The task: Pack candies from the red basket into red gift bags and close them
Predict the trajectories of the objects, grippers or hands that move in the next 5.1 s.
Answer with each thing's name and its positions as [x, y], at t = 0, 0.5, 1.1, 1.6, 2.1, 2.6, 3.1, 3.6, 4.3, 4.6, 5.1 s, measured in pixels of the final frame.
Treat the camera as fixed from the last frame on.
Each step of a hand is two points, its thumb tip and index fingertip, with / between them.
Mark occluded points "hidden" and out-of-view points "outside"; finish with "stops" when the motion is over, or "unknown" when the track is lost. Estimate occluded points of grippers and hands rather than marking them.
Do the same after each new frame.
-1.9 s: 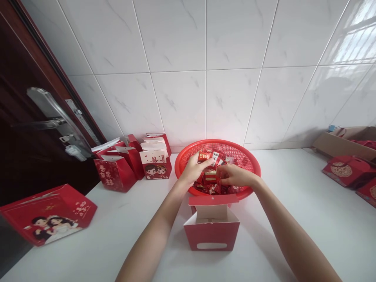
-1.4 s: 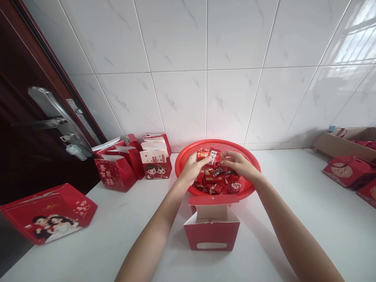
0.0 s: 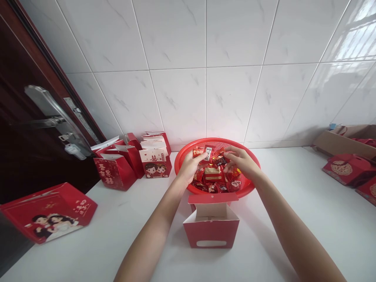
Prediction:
red and gold candy: [221, 154] [216, 159] [216, 159] [215, 159] [216, 160] [216, 161] [215, 160] [216, 161] [217, 163] [217, 162] hidden
red and white patterned candy: hidden hidden hidden hidden hidden hidden [223, 177] [232, 155] [230, 151] [225, 148] [216, 157]
right hand: [222, 153]/[223, 154] [224, 149]/[227, 150] [221, 153]/[223, 154] [228, 172]/[230, 174] [227, 193]/[212, 193] [222, 192]/[213, 191] [218, 185]/[217, 184] [222, 160]/[225, 157] [225, 155]/[227, 149] [228, 150]/[231, 146] [220, 157]/[222, 151]

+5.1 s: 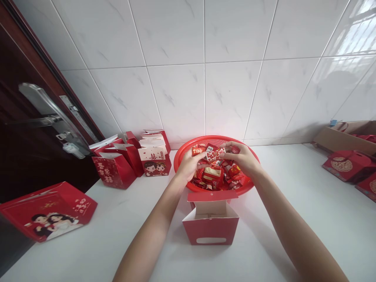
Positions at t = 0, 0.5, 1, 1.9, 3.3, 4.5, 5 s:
red and white patterned candy: [216, 154] [216, 158] [215, 161] [210, 156] [209, 157] [208, 154] [206, 154]
left hand: [212, 152]/[207, 149] [215, 156]/[209, 150] [216, 157]/[211, 150] [208, 152]/[199, 152] [207, 151]/[201, 150] [204, 150]/[200, 146] [204, 149]/[199, 146]
right hand: [219, 155]/[221, 148] [218, 158]/[219, 151] [219, 152]/[220, 151] [208, 190]/[200, 192] [215, 162]/[219, 171] [211, 188]/[200, 187] [205, 187]/[198, 188]

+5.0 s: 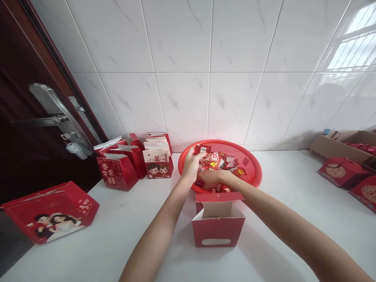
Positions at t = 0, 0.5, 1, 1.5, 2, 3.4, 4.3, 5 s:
dark brown wrapped candy: hidden hidden [220, 169] [223, 167] [224, 160] [227, 158] [224, 156] [225, 155]
left hand: [209, 152]/[204, 149] [209, 153]/[204, 149] [206, 151]/[202, 148] [211, 153]/[205, 148] [214, 154]/[206, 147] [217, 158]/[213, 154] [220, 165]/[207, 141] [211, 157]/[206, 154]
right hand: [208, 189]/[201, 190] [212, 192]/[208, 194] [218, 178]/[220, 176] [219, 172]/[222, 173] [224, 162]/[223, 161] [224, 158]/[224, 159] [223, 158]/[222, 157] [224, 158]/[226, 158]

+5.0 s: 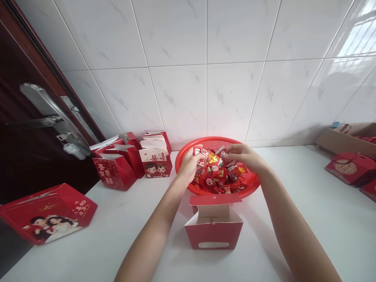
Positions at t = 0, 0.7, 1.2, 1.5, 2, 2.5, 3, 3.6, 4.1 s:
handful of red wrapped candies: [200, 154] [189, 152] [197, 155] [201, 154] [205, 154] [183, 144] [185, 146] [185, 145] [191, 146]
red and white patterned candy: [201, 157] [190, 152] [197, 155] [201, 154] [204, 153] [181, 144] [183, 145] [184, 145] [189, 145]
dark brown wrapped candy: [223, 153] [226, 153] [225, 154] [224, 154] [216, 150] [191, 140] [192, 140] [194, 141] [205, 143]
red candy packet with green dots: hidden hidden hidden hidden hidden hidden hidden [216, 147] [224, 138]
left hand: [208, 156]/[203, 152] [196, 149]/[191, 147] [206, 159]/[200, 152] [211, 156]/[207, 150] [216, 156]/[213, 151] [193, 145]/[188, 142] [194, 146]/[189, 144] [195, 145]/[190, 141] [204, 148]/[199, 139]
right hand: [222, 157]/[225, 156] [223, 156]/[226, 153] [223, 156]/[222, 154] [220, 155]/[221, 154] [213, 149]/[216, 152] [211, 156]/[210, 157] [203, 175]/[198, 172] [211, 145]/[212, 149] [230, 134]/[236, 138]

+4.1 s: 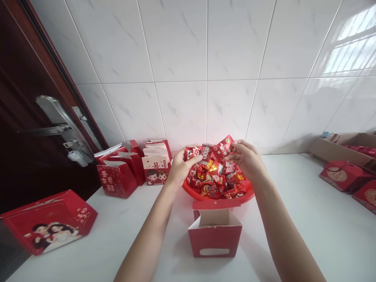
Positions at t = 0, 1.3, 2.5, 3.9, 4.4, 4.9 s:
red gift bag with window: [214, 233] [214, 233] [214, 233] [205, 231] [208, 230] [206, 233]
handful of red wrapped candies: [193, 154] [196, 167] [188, 202] [183, 195] [190, 193] [191, 194]
red and white patterned candy: [192, 153] hidden [187, 202] [182, 194] [191, 193] [201, 193]
dark brown wrapped candy: [206, 151] [228, 178] hidden hidden hidden hidden
red candy packet with green dots: [224, 147] [244, 163] [219, 196] hidden hidden hidden
left hand: [205, 156]/[201, 147] [211, 162]/[212, 161] [199, 218]/[202, 214] [198, 214]/[193, 208] [206, 216]/[201, 204] [206, 220]/[203, 206]
right hand: [229, 144]/[235, 147] [241, 162]/[240, 161] [214, 202]/[214, 204] [206, 201]/[213, 207] [206, 201]/[202, 198] [219, 198]/[224, 204]

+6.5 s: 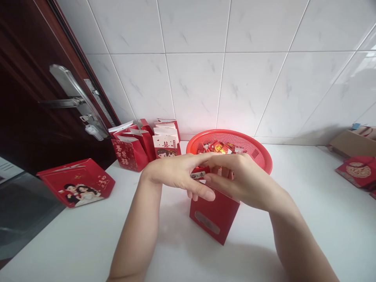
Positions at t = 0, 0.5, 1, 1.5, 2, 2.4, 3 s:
red gift bag with window: [214, 211] [214, 208] [211, 206] [213, 206] [209, 176] [224, 171] [220, 170]
handful of red wrapped candies: [199, 175] [222, 178] hidden hidden hidden hidden hidden
left hand: [218, 201]/[226, 166] [205, 194]/[223, 157] [205, 185]/[214, 159] [209, 184]/[211, 176] [204, 137]/[202, 138] [207, 131]/[204, 129] [205, 134]/[206, 128]
right hand: [213, 175]/[206, 180] [232, 172]/[237, 181] [226, 179]/[235, 181] [225, 189]/[236, 184] [230, 157]/[232, 155] [236, 134]/[248, 147] [239, 130]/[236, 129]

